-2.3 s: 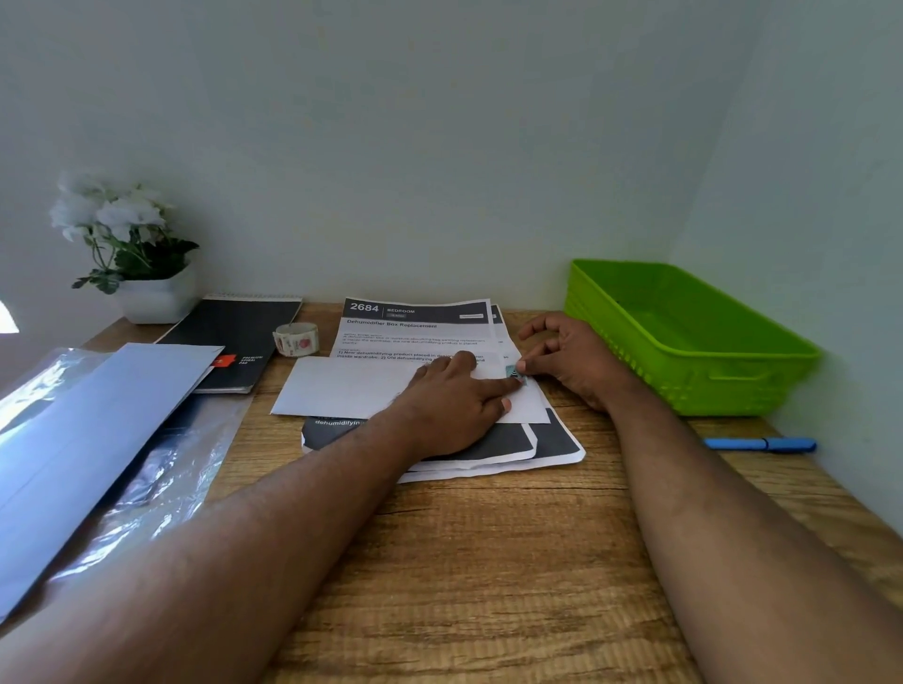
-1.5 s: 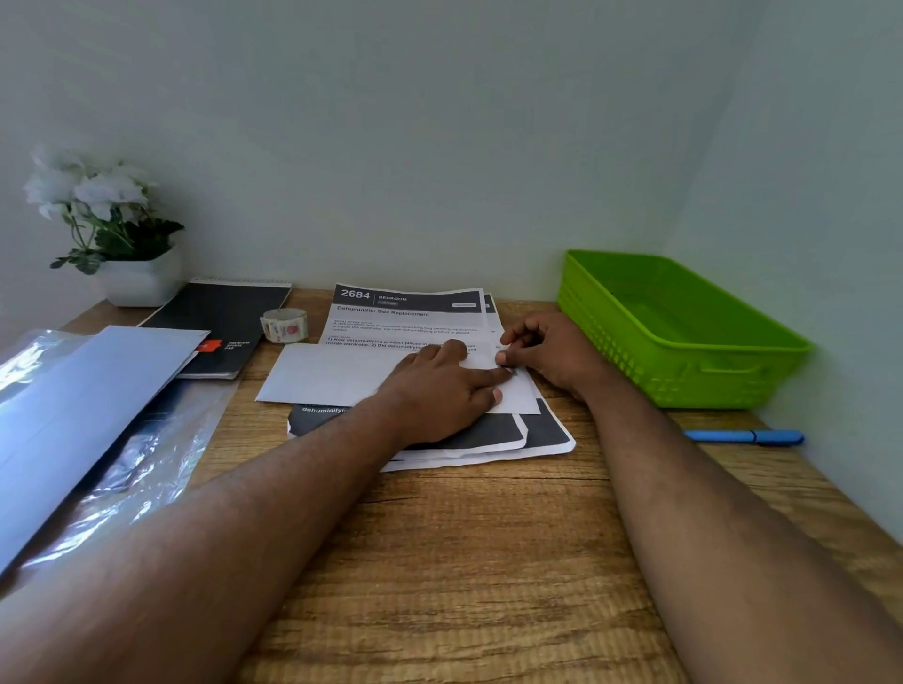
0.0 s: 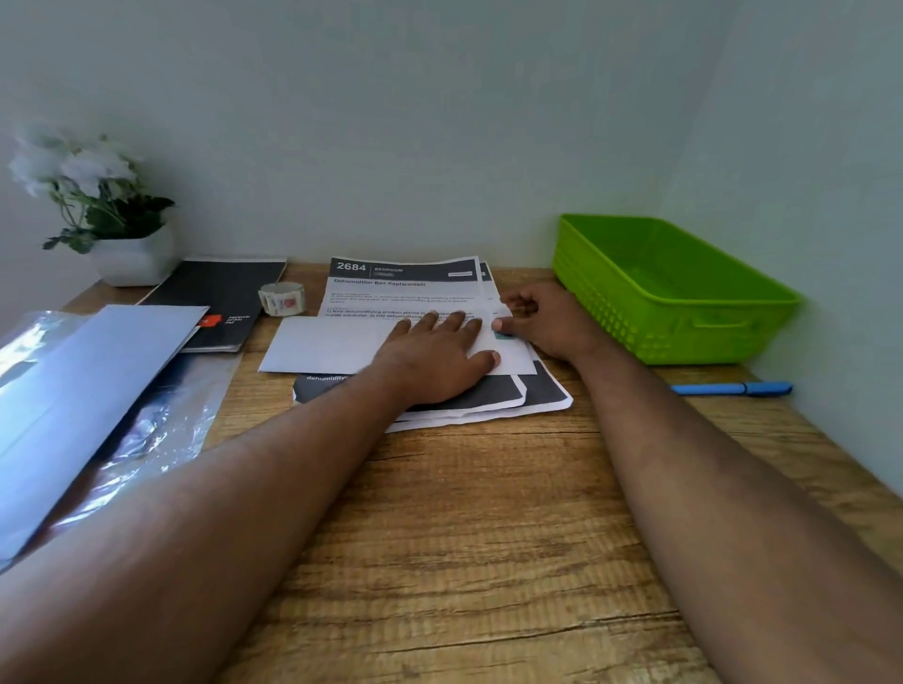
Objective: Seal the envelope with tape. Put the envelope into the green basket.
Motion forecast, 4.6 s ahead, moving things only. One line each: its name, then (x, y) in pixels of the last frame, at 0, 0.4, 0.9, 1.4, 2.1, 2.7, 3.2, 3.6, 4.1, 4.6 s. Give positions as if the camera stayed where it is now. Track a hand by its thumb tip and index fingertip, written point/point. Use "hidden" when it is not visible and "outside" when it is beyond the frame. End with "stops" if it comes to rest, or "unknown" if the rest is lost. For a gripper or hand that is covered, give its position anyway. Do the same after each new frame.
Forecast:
white envelope with teal stamp: (384, 344) (384, 344) (387, 343) (389, 343) (495, 55) (697, 159) (651, 260) (639, 268) (658, 270) (657, 264)
printed sheet headed 2684: (402, 310) (402, 310) (402, 310) (402, 310) (402, 310) (402, 310) (402, 310) (402, 310) (402, 310) (417, 336)
left hand: (494, 348)/(478, 310) (494, 345)/(475, 298) (497, 347)/(474, 279) (498, 334)/(479, 262) outside (597, 202)/(581, 181) (603, 241)/(581, 228) (601, 244)/(583, 232) (611, 225)/(572, 210) (394, 313)/(398, 310)
right hand: (490, 324)/(501, 297) (498, 315)/(506, 295) (503, 319)/(509, 307) (516, 290)/(522, 286) (566, 159)/(547, 146) (742, 127)/(733, 109) (698, 247)/(690, 223) (610, 267)/(617, 230) (618, 238)/(618, 215) (440, 312)/(437, 291)

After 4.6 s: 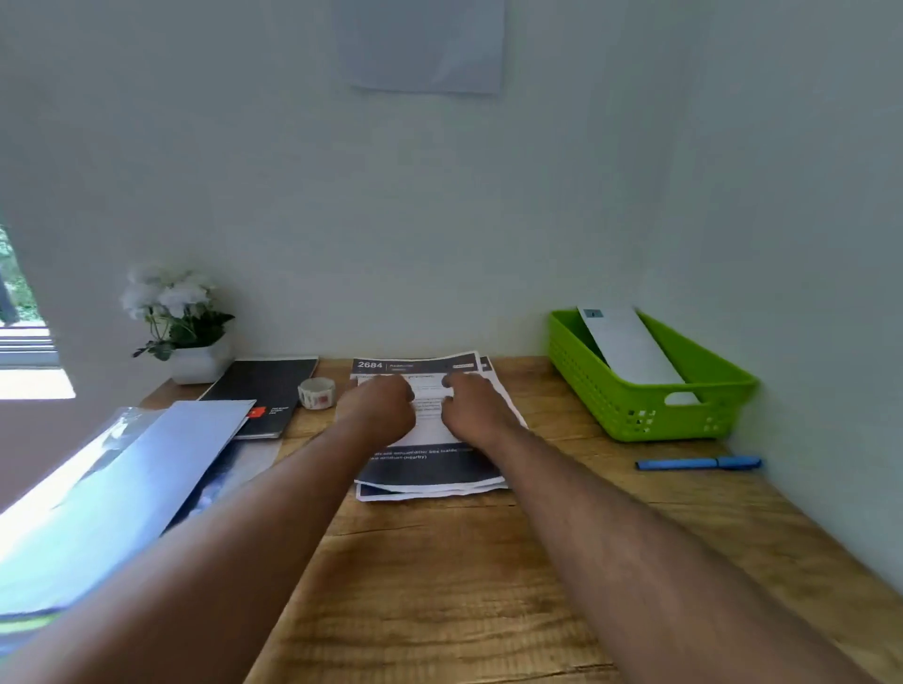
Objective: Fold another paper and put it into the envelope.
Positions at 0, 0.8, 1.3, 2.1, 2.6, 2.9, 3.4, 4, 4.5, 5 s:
printed sheet headed 2684: (427, 420) (424, 418) (433, 418) (450, 433) (453, 441) (457, 443) (461, 442) (460, 439) (440, 431) (442, 411)
left hand: (408, 401)/(411, 398) (404, 395)/(375, 346) (405, 396)/(361, 335) (371, 392)/(397, 379) (366, 392)/(407, 373) (444, 395)/(445, 378) (448, 412)/(444, 388) (404, 406)/(420, 378) (382, 372)/(401, 360) (393, 389)/(403, 400)
right hand: (447, 399)/(444, 382) (449, 406)/(458, 405) (460, 421)/(469, 420) (477, 415)/(483, 387) (475, 419)/(464, 409) (472, 410)/(464, 408) (477, 401)/(476, 385) (499, 405)/(503, 390) (481, 392)/(484, 366) (488, 403)/(476, 403)

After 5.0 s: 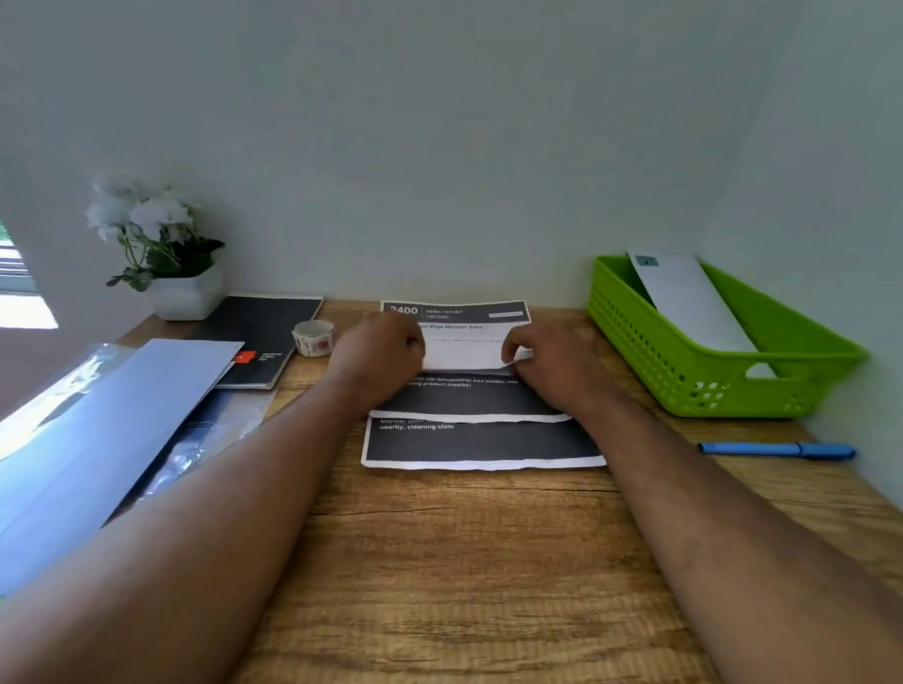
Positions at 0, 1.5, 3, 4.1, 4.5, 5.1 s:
printed sheet headed 2684: (466, 369) (473, 376) (461, 378) (469, 388) stops
left hand: (407, 339)/(418, 352) (453, 368)/(458, 339) (431, 358)/(434, 334) (453, 373)/(464, 350) (463, 369)/(458, 340) (428, 367)/(424, 343)
right hand: (517, 362)/(504, 361) (483, 352)/(509, 330) (479, 362)/(476, 341) (481, 375)/(477, 370) (474, 364)/(473, 342) (491, 348)/(489, 320)

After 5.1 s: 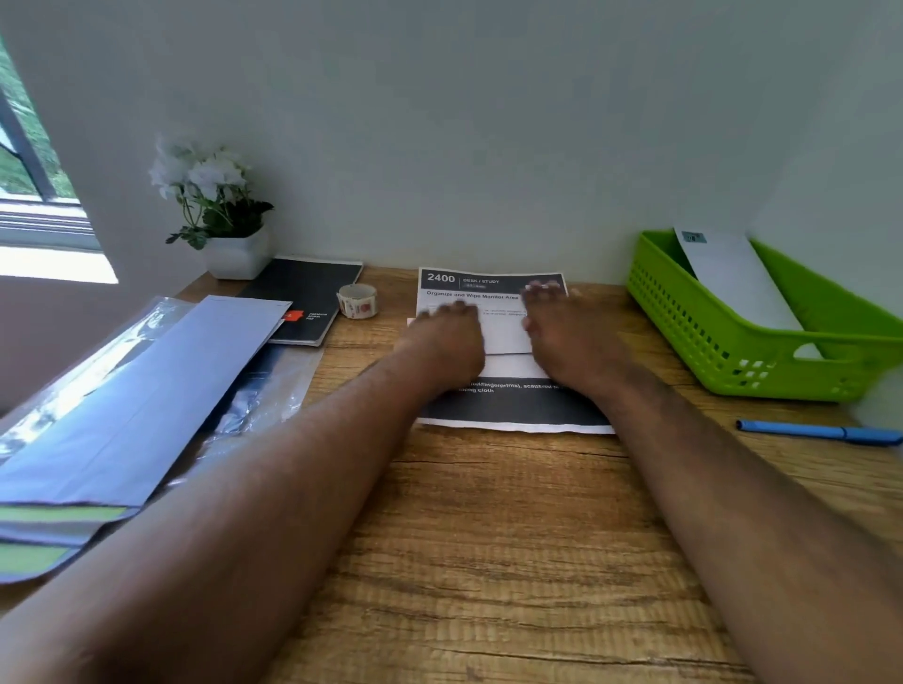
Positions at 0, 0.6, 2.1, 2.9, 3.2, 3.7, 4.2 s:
printed sheet headed 2684: (505, 350) (485, 337) (478, 331) (488, 312) (488, 312) (488, 312) hidden
plain white envelope with yellow flap strip: (159, 384) (159, 384) (158, 397) (451, 259) (455, 244) (431, 258) (401, 264)
left hand: (467, 334)/(463, 311) (368, 271)/(380, 255) (319, 312)/(277, 279) (398, 87)/(347, 137) (357, 110)/(297, 166) (416, 245)/(439, 246) (359, 217)/(408, 202)
right hand: (529, 318)/(528, 291) (505, 327)/(500, 304) (474, 338)/(464, 314) (532, 274)/(489, 275) (520, 268)/(510, 277) (488, 328)/(477, 293) (480, 362)/(465, 279)

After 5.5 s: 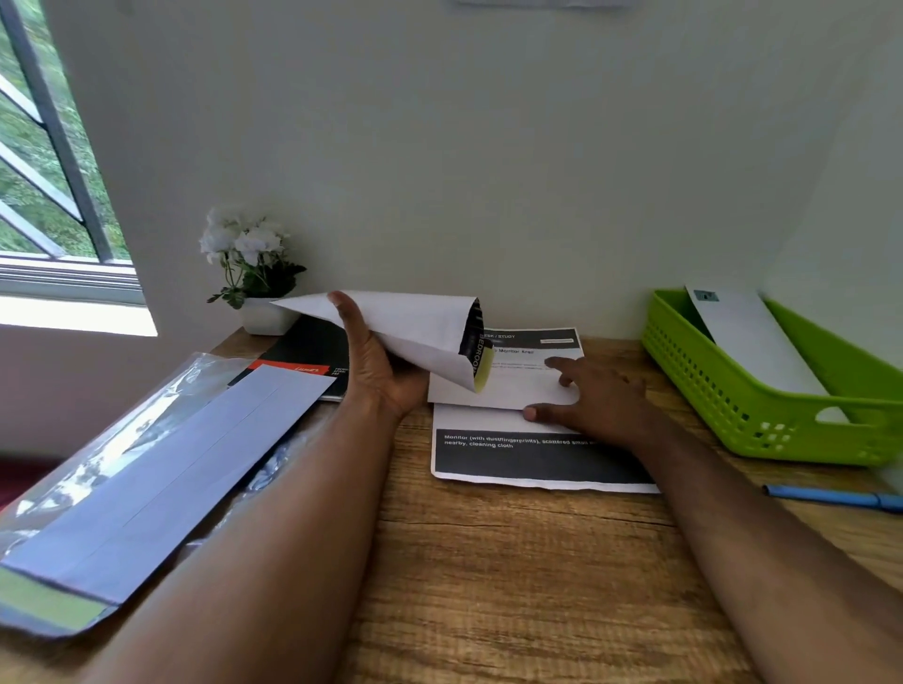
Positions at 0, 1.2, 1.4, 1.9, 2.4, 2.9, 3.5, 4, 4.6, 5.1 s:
printed sheet headed 2684: (525, 391) (590, 294) (560, 346) (545, 354) (528, 367) (508, 355) (494, 381) (488, 378) hidden hidden
plain white envelope with yellow flap strip: (402, 324) (386, 320) (378, 317) (377, 319) (364, 325) (358, 327) (396, 326) (393, 326) (465, 343) (490, 329)
left hand: (349, 287)/(416, 287) (334, 289)/(386, 291) (322, 287)/(374, 287) (336, 280)/(374, 294) (325, 297)/(392, 302) (322, 299)/(386, 305) (371, 294)/(428, 305) (376, 296)/(421, 305) (466, 322)/(485, 335) (488, 329)/(463, 304)
right hand: (523, 402)/(545, 357) (587, 323)/(553, 339) (569, 364)/(555, 374) (583, 350)/(561, 348) (571, 358)/(553, 351) (563, 357)/(549, 350) (506, 348)/(504, 327) (514, 403)/(510, 332) (529, 393)/(499, 358) (491, 427)/(486, 407)

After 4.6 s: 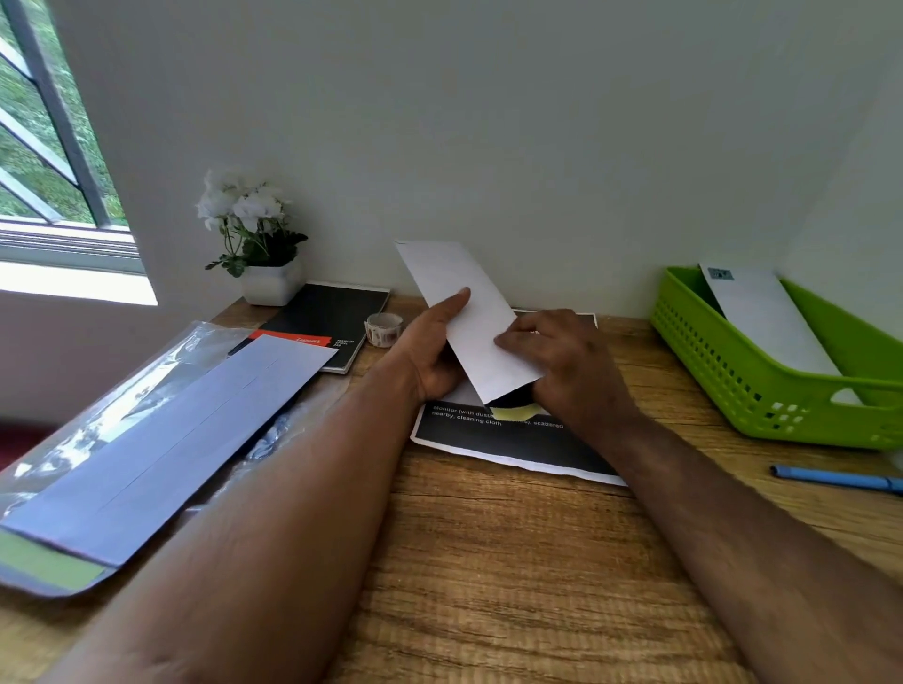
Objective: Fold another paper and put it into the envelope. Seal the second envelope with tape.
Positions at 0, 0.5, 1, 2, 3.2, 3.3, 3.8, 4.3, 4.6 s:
plain white envelope with yellow flap strip: (470, 316) (496, 302) (519, 355) (517, 358) (517, 358) (515, 355) (510, 349) (518, 300) (524, 301)
left hand: (472, 294)/(490, 309) (494, 303)/(469, 276) (505, 367)/(502, 363) (487, 413)/(495, 395) (504, 394)/(498, 306) (503, 389)/(490, 299) (500, 399)/(513, 305) (478, 306)/(488, 248) (497, 276)/(504, 261)
right hand: (534, 369)/(504, 332) (495, 402)/(490, 381) (516, 420)/(508, 405) (535, 424)/(522, 383) (531, 420)/(529, 377) (531, 423)/(526, 375) (536, 417)/(530, 371) (579, 319)/(578, 293) (556, 311)/(554, 299)

